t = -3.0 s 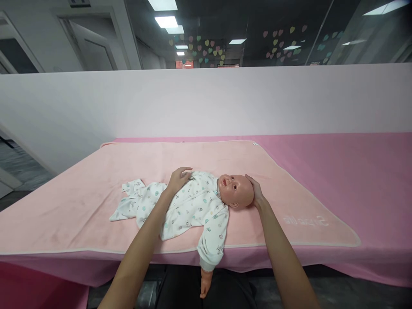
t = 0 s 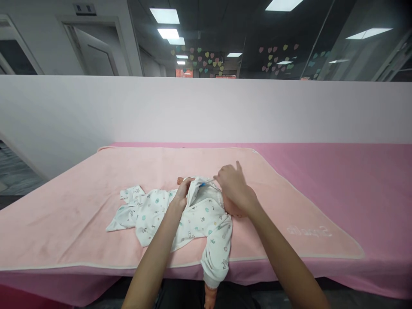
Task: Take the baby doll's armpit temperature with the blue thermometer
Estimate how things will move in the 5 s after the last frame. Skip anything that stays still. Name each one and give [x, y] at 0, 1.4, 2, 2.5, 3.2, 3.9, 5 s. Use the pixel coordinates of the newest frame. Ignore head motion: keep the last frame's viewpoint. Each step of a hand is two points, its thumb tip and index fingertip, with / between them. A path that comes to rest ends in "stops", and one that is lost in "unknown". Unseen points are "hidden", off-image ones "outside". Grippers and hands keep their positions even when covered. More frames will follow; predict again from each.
blue thermometer: [207, 183] [251, 227] [257, 232] stops
left hand: [197, 180]/[197, 182] [213, 193]/[216, 193] [207, 187]/[210, 184] [215, 198]/[217, 194] [214, 206]/[217, 202] [209, 208]/[212, 207] [197, 217]/[198, 211]
right hand: [218, 176]/[219, 181] [273, 234]/[268, 233] [227, 213]/[222, 208] [216, 209]/[212, 209] [218, 208]/[213, 204] [219, 209]/[212, 206] [205, 212]/[198, 206]

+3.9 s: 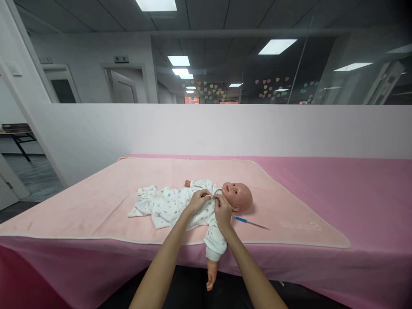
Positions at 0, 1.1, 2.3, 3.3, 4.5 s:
left hand: [211, 198]/[213, 198] [201, 204]/[202, 200] [203, 205]/[205, 200] [193, 202]/[196, 210] [195, 210]/[197, 203]
right hand: [219, 199]/[213, 197] [207, 201]/[202, 197] [208, 199]/[205, 198] [207, 199]/[204, 198] [210, 203]/[205, 197]

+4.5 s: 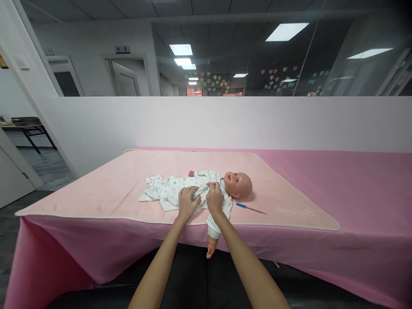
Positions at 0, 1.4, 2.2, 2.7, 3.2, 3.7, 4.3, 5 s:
left hand: [198, 195]/[200, 189] [197, 198]/[196, 205] [199, 195]/[199, 194] [197, 195]/[198, 194] [198, 194]/[198, 195] [195, 195]/[197, 194] [188, 194]/[190, 196] [197, 194]/[198, 193]
right hand: [212, 189]/[207, 185] [207, 195]/[203, 194] [201, 191]/[200, 192] [202, 196]/[198, 192] [201, 192]/[199, 193] [200, 191]/[199, 192] [200, 192]/[198, 192] [201, 190]/[200, 187]

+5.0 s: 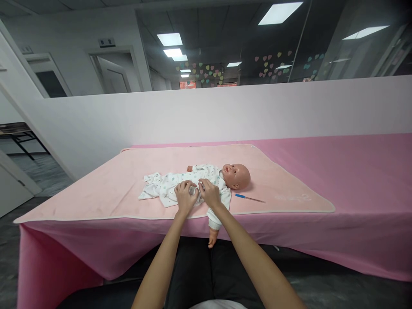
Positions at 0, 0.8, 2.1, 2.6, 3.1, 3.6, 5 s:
left hand: [196, 189]/[196, 188] [195, 188]/[193, 188] [177, 185]/[176, 183] [189, 185]/[189, 183] [182, 184]/[182, 183] [181, 184]/[179, 185] [173, 188]/[175, 186]
right hand: [200, 184]/[198, 182] [204, 181]/[206, 182] [209, 181]/[208, 181] [208, 180]/[208, 180] [210, 179]/[209, 180] [210, 180]/[209, 178] [242, 191]/[247, 196]

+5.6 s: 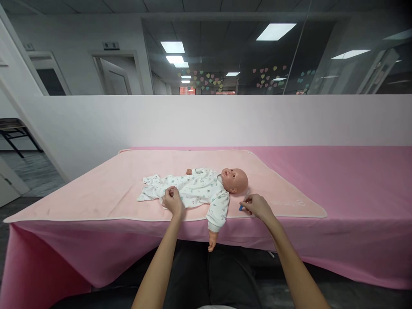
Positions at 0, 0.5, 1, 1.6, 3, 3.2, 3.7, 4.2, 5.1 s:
blue thermometer: [245, 204] [247, 206] [248, 205] [246, 200] [246, 189] [245, 192] [242, 188] [241, 189] [249, 184]
right hand: [242, 203]/[244, 207] [243, 204]/[246, 208] [242, 197]/[244, 202] [255, 186]/[250, 186] [257, 183]/[253, 183] [258, 183]/[253, 182] [254, 182]/[250, 182] [249, 179]/[246, 178] [252, 177]/[249, 177]

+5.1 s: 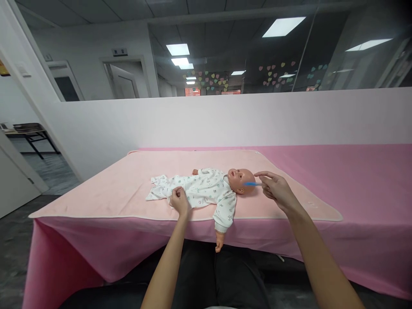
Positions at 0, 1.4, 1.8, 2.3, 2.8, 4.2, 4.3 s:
blue thermometer: [257, 184] [257, 188] [267, 182] [252, 188] [251, 191] [252, 201] [252, 200]
left hand: [181, 190]/[182, 188] [181, 189]/[182, 188] [181, 189]/[182, 188] [181, 189]/[182, 188] [181, 189]/[182, 188] [227, 183]/[229, 177] [225, 180]/[227, 174]
right hand: [260, 177]/[256, 176] [264, 177]/[262, 176] [260, 177]/[257, 176] [258, 176]/[255, 175] [257, 178]/[255, 177] [263, 197]/[265, 197] [263, 197]/[265, 197]

